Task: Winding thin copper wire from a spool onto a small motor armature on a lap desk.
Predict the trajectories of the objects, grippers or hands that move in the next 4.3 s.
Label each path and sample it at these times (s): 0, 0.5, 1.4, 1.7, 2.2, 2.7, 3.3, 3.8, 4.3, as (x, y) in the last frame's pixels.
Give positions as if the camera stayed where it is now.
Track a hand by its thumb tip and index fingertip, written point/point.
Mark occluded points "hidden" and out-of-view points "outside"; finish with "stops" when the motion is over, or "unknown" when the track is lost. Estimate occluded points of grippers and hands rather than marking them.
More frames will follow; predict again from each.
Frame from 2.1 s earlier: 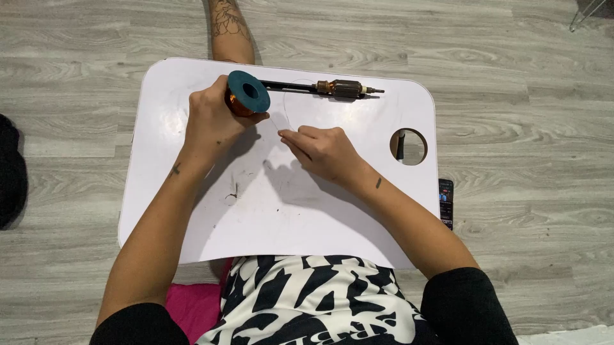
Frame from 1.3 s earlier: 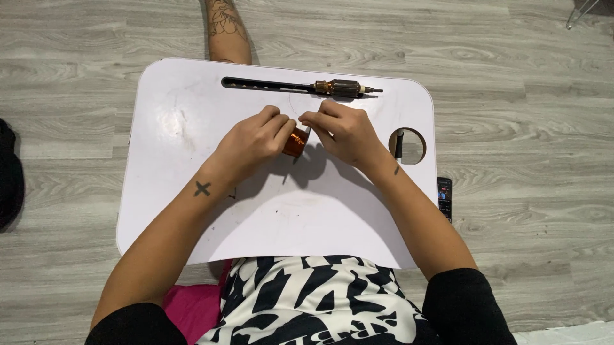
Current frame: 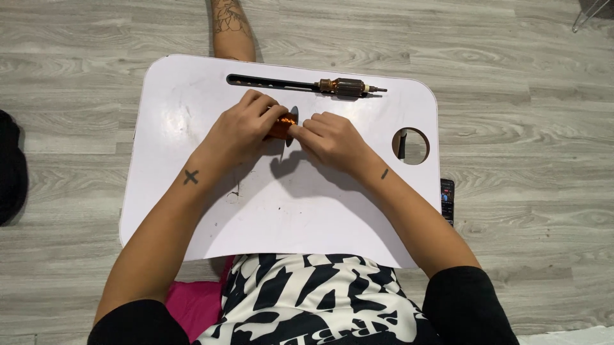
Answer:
teal spool of copper wire: (278, 126) (296, 143) (271, 103) (280, 99) (288, 106) (292, 117) (281, 107) (284, 99) (283, 108)
left hand: (272, 135)/(282, 112) (292, 149)/(304, 124) (270, 120)/(266, 86) (275, 115)/(274, 83) (275, 113)/(282, 98) (284, 128)/(308, 118) (274, 122)/(291, 89) (294, 120)/(280, 70) (289, 130)/(280, 86)
right hand: (296, 129)/(288, 127) (311, 115)/(303, 114) (292, 122)/(291, 120) (292, 122)/(292, 119) (291, 124)/(295, 124) (291, 123)/(291, 105) (299, 120)/(290, 112) (297, 111)/(297, 108) (308, 124)/(301, 118)

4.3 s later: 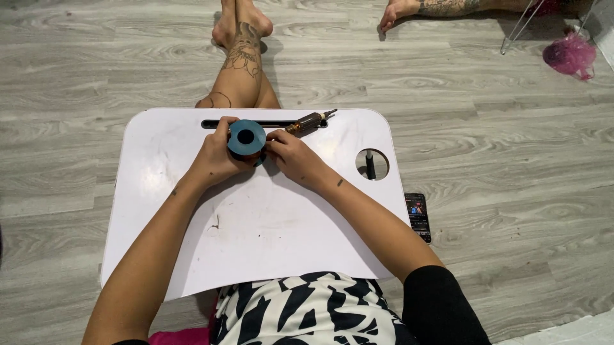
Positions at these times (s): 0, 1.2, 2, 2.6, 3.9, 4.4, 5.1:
teal spool of copper wire: (247, 142) (242, 137) (232, 139) (231, 140) (205, 132) (207, 134) (186, 135)
small motor armature: (308, 122) (308, 122) (308, 122) (287, 122) (282, 130) (282, 136) (286, 125)
left hand: (254, 161)/(240, 123) (259, 151)/(239, 147) (249, 150)/(234, 143) (251, 156)/(238, 142) (229, 145)/(209, 132) (225, 132)/(209, 131) (213, 135)/(194, 126)
right hand: (272, 154)/(264, 149) (280, 148)/(268, 146) (426, 192)/(423, 183) (290, 132)/(282, 110) (276, 136)/(280, 118) (281, 145)/(278, 125) (291, 130)/(284, 111)

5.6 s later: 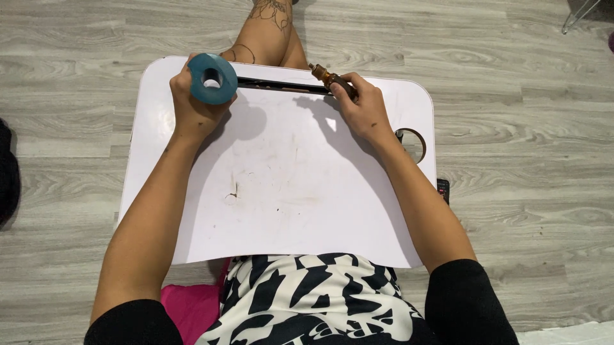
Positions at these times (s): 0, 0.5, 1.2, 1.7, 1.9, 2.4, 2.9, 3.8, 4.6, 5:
teal spool of copper wire: (213, 80) (197, 67) (206, 68) (206, 67) (204, 68) (192, 66) (208, 73) (183, 64) (162, 58) (152, 56)
small motor armature: (338, 84) (337, 83) (359, 78) (371, 76) (371, 73) (377, 79) (378, 88) (369, 101) (374, 83) (373, 81)
left hand: (243, 91)/(223, 80) (225, 75)/(208, 67) (233, 81)/(217, 67) (230, 81)/(214, 69) (228, 81)/(212, 71) (219, 78)/(201, 67) (228, 90)/(218, 74) (209, 78)/(191, 66) (190, 74)/(170, 60) (180, 69)/(158, 54)
right hand: (334, 87)/(334, 85) (337, 86)/(332, 86) (365, 66)/(350, 76) (379, 61)/(362, 64) (363, 67)/(368, 72) (374, 64)/(372, 81) (371, 94)/(383, 96) (368, 100)/(383, 102) (378, 85)/(382, 76) (363, 95)/(379, 71)

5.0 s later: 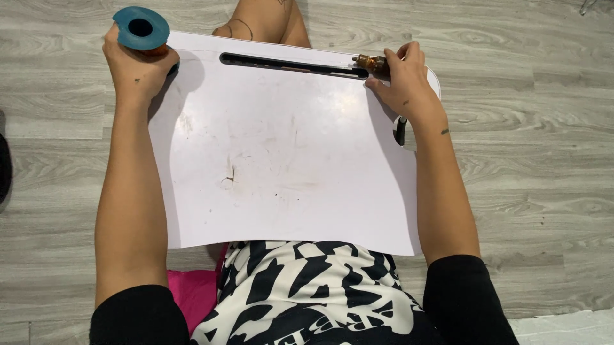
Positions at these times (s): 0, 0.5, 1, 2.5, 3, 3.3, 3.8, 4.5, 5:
teal spool of copper wire: (144, 34) (128, 31) (117, 30) (95, 35) (87, 34) (83, 38) (56, 39) (78, 26) (119, 33)
small motor armature: (380, 65) (388, 71) (393, 54) (428, 53) (429, 48) (446, 37) (428, 60) (371, 57) (344, 70)
left hand: (175, 48)/(150, 31) (163, 46)/(134, 23) (153, 41)/(116, 18) (126, 37)/(73, 21) (117, 34)/(63, 24) (112, 36)/(59, 31) (87, 37)/(32, 33) (112, 23)/(44, 14) (159, 30)/(120, 13)
right hand: (368, 80)/(386, 54) (384, 85)/(380, 62) (392, 66)/(395, 39) (411, 66)/(424, 42) (424, 53)/(429, 36) (438, 41)/(445, 31) (415, 66)/(421, 51) (368, 71)/(366, 43) (349, 83)/(342, 56)

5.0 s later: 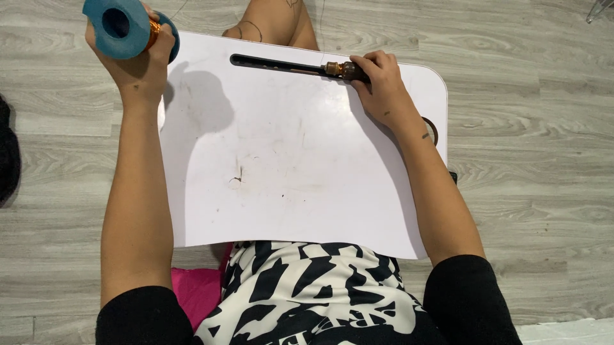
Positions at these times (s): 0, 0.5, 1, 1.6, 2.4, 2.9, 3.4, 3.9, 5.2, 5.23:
teal spool of copper wire: (130, 29) (199, 45) (263, 84) (281, 102) (312, 105) (295, 100) (276, 85) (270, 83) (275, 85) (275, 85)
left hand: (170, 27)/(132, 9) (234, 56)/(215, 37) (290, 110)/(284, 90) (295, 111)/(303, 57) (309, 121)/(300, 36) (301, 95)/(297, 57) (276, 64)/(266, 49) (297, 85)/(274, 49) (283, 73)/(262, 42) (284, 73)/(262, 43)
right hand: (356, 84)/(350, 57) (467, 58)/(458, 65) (308, 105)/(309, 91) (321, 107)/(324, 105) (330, 93)/(328, 81) (321, 98)/(312, 95) (290, 130)/(275, 127) (303, 129)/(295, 128) (272, 143)/(265, 147) (274, 144)/(266, 147)

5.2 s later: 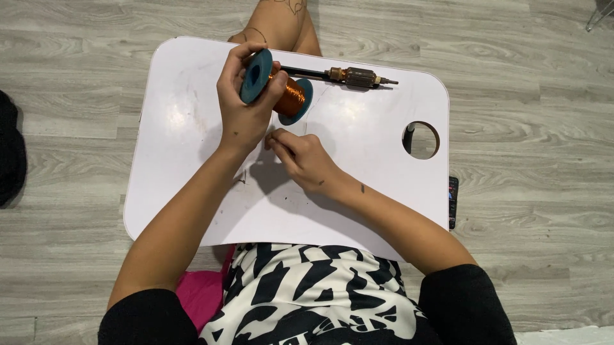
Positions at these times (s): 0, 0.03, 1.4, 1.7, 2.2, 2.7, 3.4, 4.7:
teal spool of copper wire: (278, 89) (278, 89) (286, 78) (288, 79) (287, 85) (289, 87) (294, 84) (301, 84)
left hand: (286, 77)/(265, 48) (287, 78)/(266, 48) (298, 66)/(272, 45) (314, 74)/(289, 43) (311, 96)/(279, 46) (304, 103)/(269, 40) (304, 109)/(297, 88) (308, 109)/(303, 85)
right hand: (275, 146)/(268, 150) (276, 147)/(269, 151) (297, 130)/(286, 118) (293, 119)/(292, 114) (307, 104)/(304, 104) (312, 104)/(307, 102) (319, 102)/(308, 95) (348, 88)/(353, 56)

